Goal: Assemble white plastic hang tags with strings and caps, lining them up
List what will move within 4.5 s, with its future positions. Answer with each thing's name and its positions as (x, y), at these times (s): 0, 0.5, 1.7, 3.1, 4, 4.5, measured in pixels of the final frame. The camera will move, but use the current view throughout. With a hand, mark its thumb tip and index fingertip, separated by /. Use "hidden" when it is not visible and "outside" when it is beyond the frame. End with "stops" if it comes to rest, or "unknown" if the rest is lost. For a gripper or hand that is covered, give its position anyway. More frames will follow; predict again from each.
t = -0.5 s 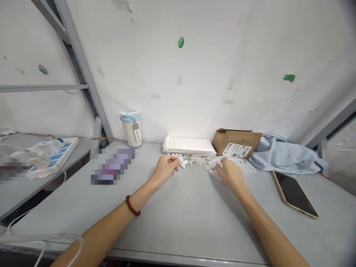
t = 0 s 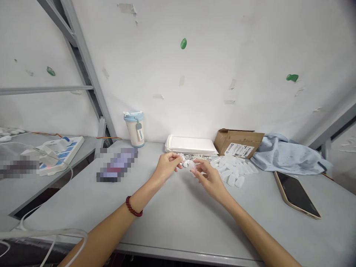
translucent white plastic tag: (192, 166) (189, 170) (193, 169) (187, 172) (180, 174) (179, 176)
left hand: (183, 158)/(182, 160) (185, 162)/(184, 163) (191, 166)/(190, 171) (190, 178)/(192, 167) (179, 182)/(185, 168) (181, 184)/(185, 173)
right hand: (193, 169)/(192, 163) (191, 174)/(190, 166) (192, 174)/(190, 166) (191, 173)/(191, 168) (190, 177)/(188, 168) (188, 182)/(183, 172)

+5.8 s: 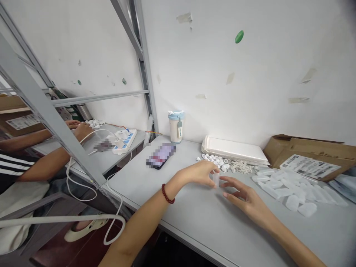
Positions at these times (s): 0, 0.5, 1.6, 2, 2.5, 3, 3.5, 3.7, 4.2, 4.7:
translucent white plastic tag: (215, 179) (205, 180) (203, 180) (203, 181) (203, 181) (203, 181) stops
left hand: (216, 189)/(220, 177) (201, 188)/(208, 177) (196, 184)/(207, 178) (197, 187)/(207, 178) (201, 191)/(207, 178) (200, 189)/(207, 178) (216, 181)/(207, 173) (215, 173)/(207, 171) (225, 171)/(226, 168) (235, 180)/(237, 176)
right hand: (223, 192)/(218, 178) (226, 189)/(222, 183) (234, 184)/(230, 179) (234, 184)/(230, 178) (235, 185)/(230, 178) (239, 182)/(235, 177) (243, 180)/(237, 171) (235, 181)/(229, 171) (238, 179)/(231, 174) (238, 184)/(231, 179)

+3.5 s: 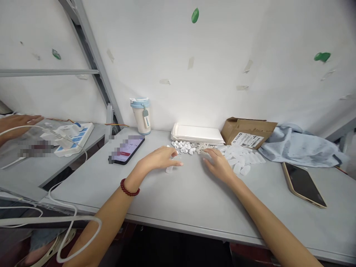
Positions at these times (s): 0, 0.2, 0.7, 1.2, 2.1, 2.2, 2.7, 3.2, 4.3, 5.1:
translucent white plastic tag: hidden hidden hidden hidden hidden hidden (217, 158) (196, 160) (198, 163) (198, 159)
left hand: (182, 164)/(176, 159) (182, 157)/(176, 157) (189, 154)/(191, 150) (198, 160)/(200, 156) (188, 147)/(185, 149) (189, 148)/(186, 149) (188, 152)/(188, 150) (190, 158)/(191, 159) (194, 159)/(197, 160) (193, 159)/(200, 158)
right hand: (206, 158)/(201, 151) (199, 160)/(195, 153) (200, 158)/(195, 156) (199, 163)/(194, 159) (205, 157)/(200, 154) (212, 154)/(208, 150) (221, 163)/(222, 163) (196, 164)/(196, 163) (194, 166)/(194, 163) (197, 160)/(196, 157)

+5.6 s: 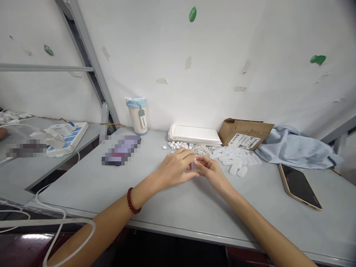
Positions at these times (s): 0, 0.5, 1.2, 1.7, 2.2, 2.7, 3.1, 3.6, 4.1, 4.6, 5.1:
translucent white plastic tag: (194, 165) (179, 160) (174, 169) stops
left hand: (198, 172)/(197, 162) (180, 165)/(186, 156) (172, 176)/(177, 166) (167, 176)/(173, 160) (164, 174)/(172, 164) (168, 175)/(174, 163) (169, 174)/(174, 162) (170, 175)/(174, 161) (179, 162)/(176, 153) (190, 150)/(191, 151) (192, 150)/(192, 154)
right hand: (194, 161)/(191, 160) (189, 174)/(185, 162) (185, 178)/(180, 171) (179, 190)/(171, 176) (177, 193)/(170, 177) (177, 192)/(171, 176) (177, 190)/(171, 175) (177, 192)/(170, 177) (197, 163)/(192, 158) (219, 160)/(209, 153) (216, 159)/(207, 158)

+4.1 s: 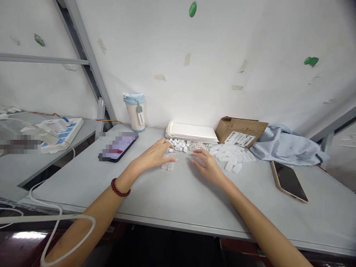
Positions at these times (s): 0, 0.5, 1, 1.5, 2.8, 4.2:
translucent white plastic tag: hidden hidden hidden (207, 155) (195, 154) (193, 153)
left hand: (176, 159)/(173, 150) (187, 147)/(188, 148) (189, 147)/(190, 151) (193, 137)/(193, 141) (186, 142)/(187, 143) (196, 144)/(195, 148)
right hand: (194, 160)/(189, 155) (215, 157)/(206, 151) (212, 156)/(204, 155) (212, 158)/(204, 154) (199, 157)/(200, 155) (196, 155)/(199, 152)

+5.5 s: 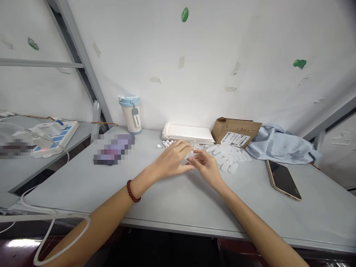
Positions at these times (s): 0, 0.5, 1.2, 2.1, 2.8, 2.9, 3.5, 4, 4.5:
translucent white plastic tag: (190, 156) (186, 155) (176, 165) (172, 167) (173, 165) (172, 169) stops
left hand: (195, 166)/(197, 154) (189, 161)/(192, 152) (179, 174)/(182, 164) (172, 174)/(176, 162) (177, 171)/(178, 159) (179, 166)/(177, 157) (177, 158)/(186, 152) (178, 156)/(180, 159) (175, 148)/(178, 149)
right hand: (189, 158)/(191, 153) (187, 159)/(186, 149) (181, 171)/(177, 164) (178, 178)/(173, 166) (183, 170)/(182, 160) (183, 171)/(182, 162) (186, 165)/(181, 159) (190, 162)/(184, 156) (204, 156)/(203, 145)

